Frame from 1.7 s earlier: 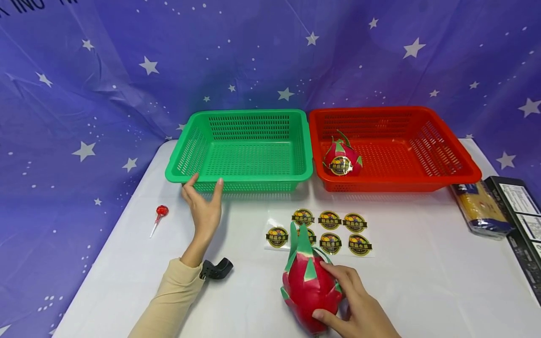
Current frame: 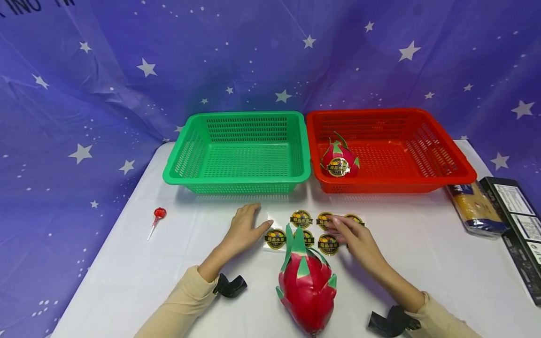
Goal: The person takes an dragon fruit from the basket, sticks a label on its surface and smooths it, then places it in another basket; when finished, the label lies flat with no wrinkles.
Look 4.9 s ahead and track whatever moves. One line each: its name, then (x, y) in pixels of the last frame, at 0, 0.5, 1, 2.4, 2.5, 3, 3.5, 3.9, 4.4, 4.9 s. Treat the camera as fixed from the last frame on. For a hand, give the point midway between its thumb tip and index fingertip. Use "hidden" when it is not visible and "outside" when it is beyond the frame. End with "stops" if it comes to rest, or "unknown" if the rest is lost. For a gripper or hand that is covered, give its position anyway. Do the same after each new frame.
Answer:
round black and gold label: (301, 220) (301, 220) (301, 220) (301, 218) (302, 218) (305, 213) (310, 217) (320, 226) (320, 254) (320, 266)
left hand: (263, 213) (269, 216) (272, 215) (278, 223) (278, 223) (278, 223) (272, 217) (268, 217) (284, 255) (304, 270)
right hand: (330, 220) (313, 203) (309, 210) (302, 218) (303, 217) (307, 212) (312, 217) (321, 224) (321, 250) (320, 262)

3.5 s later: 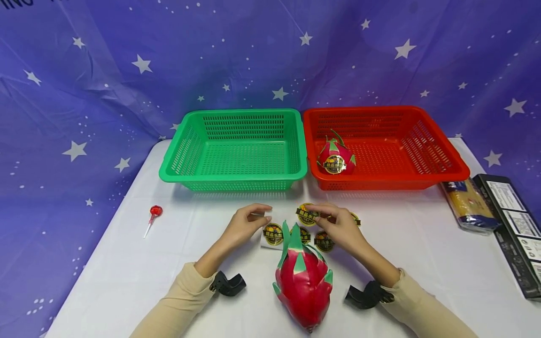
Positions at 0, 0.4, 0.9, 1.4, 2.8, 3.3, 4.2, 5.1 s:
red dragon fruit with green tips: (303, 284) (303, 284) (304, 285) (305, 285) (306, 250) (305, 248) (312, 242) (314, 243)
round black and gold label: (307, 214) (316, 223) (316, 249) (316, 262) (317, 269) (314, 267) (320, 257) (323, 258)
left hand: (269, 214) (265, 214) (281, 252) (301, 266) (298, 229) stops
right hand: (309, 214) (318, 222) (317, 247) (316, 259) (311, 261) (308, 258) (317, 233) (312, 234)

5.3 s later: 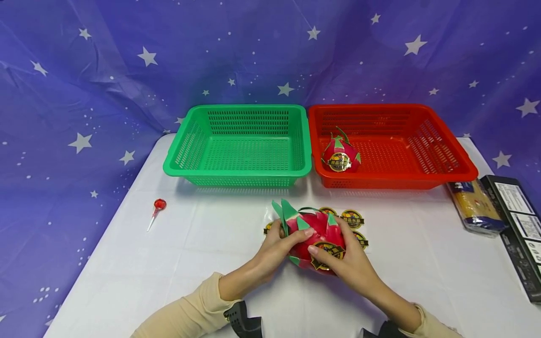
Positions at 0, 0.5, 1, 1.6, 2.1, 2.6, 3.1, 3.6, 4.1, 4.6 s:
red dragon fruit with green tips: (317, 240) (317, 241) (317, 242) (317, 244) (316, 247) (318, 249) (321, 251) (344, 248) (390, 193) (402, 150)
round black and gold label: (327, 256) (326, 256) (322, 252) (321, 255) (321, 262) (322, 266) (324, 267) (357, 270) (398, 204) (410, 148)
left hand: (304, 226) (303, 226) (304, 225) (303, 226) (306, 227) (308, 229) (309, 227) (317, 229) (325, 189) (335, 170)
right hand: (317, 233) (318, 230) (322, 226) (323, 227) (323, 226) (316, 237) (319, 239) (347, 236) (402, 179) (422, 134)

